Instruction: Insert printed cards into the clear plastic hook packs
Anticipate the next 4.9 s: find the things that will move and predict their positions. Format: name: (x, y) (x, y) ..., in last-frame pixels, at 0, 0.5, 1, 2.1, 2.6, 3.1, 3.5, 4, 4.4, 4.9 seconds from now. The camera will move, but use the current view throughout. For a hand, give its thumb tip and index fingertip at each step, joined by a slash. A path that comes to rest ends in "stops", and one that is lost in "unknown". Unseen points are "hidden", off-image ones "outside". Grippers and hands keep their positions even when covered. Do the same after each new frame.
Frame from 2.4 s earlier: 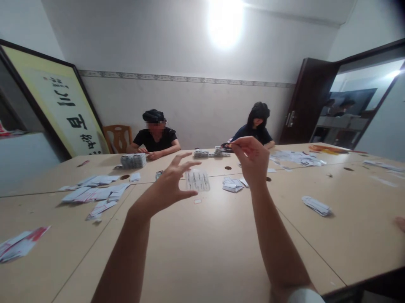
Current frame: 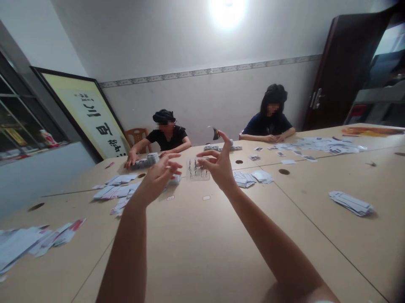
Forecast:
clear plastic hook pack: (198, 169) (197, 168) (191, 159) (190, 159) (194, 160) (193, 160) (194, 161) (190, 165) (188, 168) (193, 169)
small black printed card: (215, 133) (214, 135) (211, 136) (209, 136) (208, 141) (209, 139) (221, 138) (207, 153) (190, 172) (193, 168)
left hand: (182, 163)/(183, 159) (198, 166)/(192, 156) (194, 161)/(181, 153) (193, 161)/(180, 153) (199, 164)/(185, 156) (197, 169)/(185, 154) (195, 168)/(183, 155) (190, 169)/(182, 156) (189, 169)/(181, 157) (194, 169)/(188, 159)
right hand: (197, 159)/(217, 133) (198, 159)/(215, 133) (198, 164)/(215, 135) (196, 166)/(211, 136) (197, 161)/(211, 141) (200, 159)/(212, 140) (212, 147)/(224, 137) (207, 149)/(212, 149) (184, 171)/(192, 168) (192, 164)/(198, 163)

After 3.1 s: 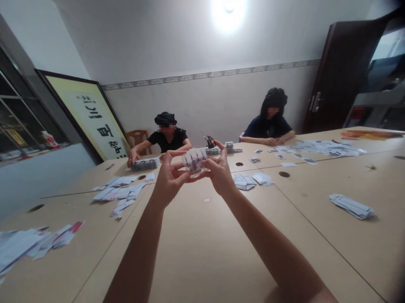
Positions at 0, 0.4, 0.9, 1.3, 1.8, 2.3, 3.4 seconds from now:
clear plastic hook pack: (195, 162) (195, 163) (192, 167) (189, 169) (194, 170) (195, 172) (198, 175)
small black printed card: (210, 141) (222, 140) (209, 155) (192, 174) (195, 170) (200, 166) (166, 279)
left hand: (199, 171)/(186, 156) (197, 170)/(185, 157) (192, 171)/(184, 158) (191, 171)/(183, 159) (196, 171)/(189, 161) (194, 166)/(189, 161) (196, 171)/(193, 166)
right hand: (201, 161)/(213, 142) (213, 149)/(225, 140) (209, 152)/(213, 151) (186, 172)/(194, 169) (193, 166)/(200, 165) (198, 161)/(204, 162) (159, 284)/(179, 274)

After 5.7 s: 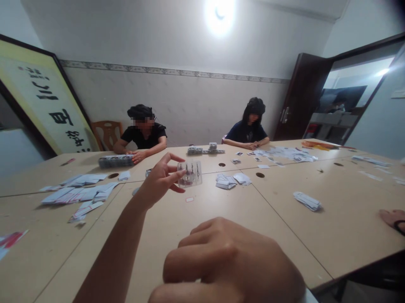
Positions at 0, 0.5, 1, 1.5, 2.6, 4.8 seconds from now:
clear plastic hook pack: (189, 173) (189, 173) (189, 172) (187, 170) (187, 175) (202, 206)
small black printed card: hidden hidden hidden (162, 241) (194, 169) hidden
left hand: (191, 171)/(183, 163) (190, 171)/(182, 163) (190, 170)/(181, 164) (187, 169)/(179, 160) (187, 165)/(181, 161) (206, 195)/(205, 197)

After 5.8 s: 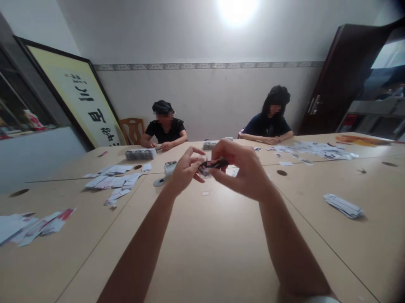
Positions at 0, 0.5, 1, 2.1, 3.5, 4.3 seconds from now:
left hand: (209, 161)/(205, 157) (203, 151)/(202, 152) (207, 158)/(202, 156) (204, 157)/(203, 158) (205, 156)/(201, 157) (203, 153)/(198, 155)
right hand: (209, 171)/(215, 168) (207, 152)/(217, 154) (211, 154)/(222, 159) (212, 156)/(223, 161) (207, 155)/(219, 159) (207, 154)/(217, 159)

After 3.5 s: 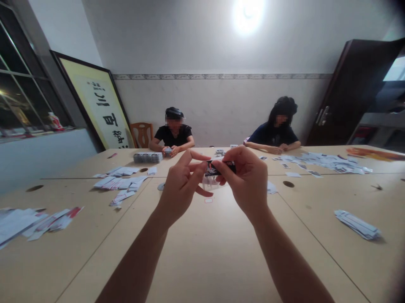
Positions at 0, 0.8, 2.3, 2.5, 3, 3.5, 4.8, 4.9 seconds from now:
clear plastic hook pack: (213, 177) (211, 174) (211, 173) (210, 172) (213, 172) (213, 171) (205, 171) (205, 171)
small black printed card: (221, 167) (219, 167) (219, 166) (216, 165) (219, 166) (220, 165) (207, 163) (207, 162)
left hand: (212, 163)/(208, 163) (211, 160)/(205, 161) (207, 160)/(206, 162) (207, 158)/(204, 160) (208, 163)/(206, 162) (210, 163)/(207, 163) (200, 157)/(195, 159) (200, 157)/(196, 159)
right hand: (214, 162)/(225, 166) (213, 161)/(223, 167) (215, 158)/(223, 162) (216, 161)/(222, 165) (218, 159)/(225, 164) (217, 159)/(226, 162) (212, 158)/(225, 154) (213, 158)/(226, 155)

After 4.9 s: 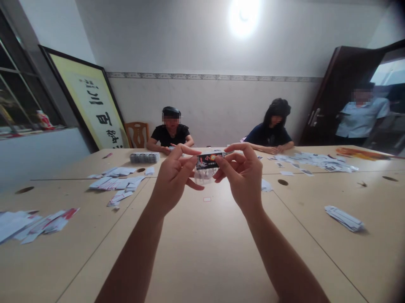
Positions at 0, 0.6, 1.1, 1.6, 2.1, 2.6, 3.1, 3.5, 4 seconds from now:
clear plastic hook pack: (207, 169) (209, 170) (208, 170) (203, 167) (204, 165) (205, 163) (204, 162) (204, 161) (200, 159)
left hand: (203, 156)/(198, 158) (205, 159)/(201, 161) (210, 161)/(200, 159) (217, 168)/(199, 160) (210, 167)/(199, 160) (208, 169)/(201, 161) (206, 168)/(200, 160) (205, 168)/(198, 160) (203, 165)/(195, 158)
right hand: (215, 157)/(227, 154) (218, 156)/(229, 156) (217, 157)/(226, 157) (214, 162)/(213, 163) (211, 164)/(208, 165) (209, 165)/(211, 168) (207, 168)/(208, 173) (203, 172)/(203, 173) (213, 170)/(214, 171)

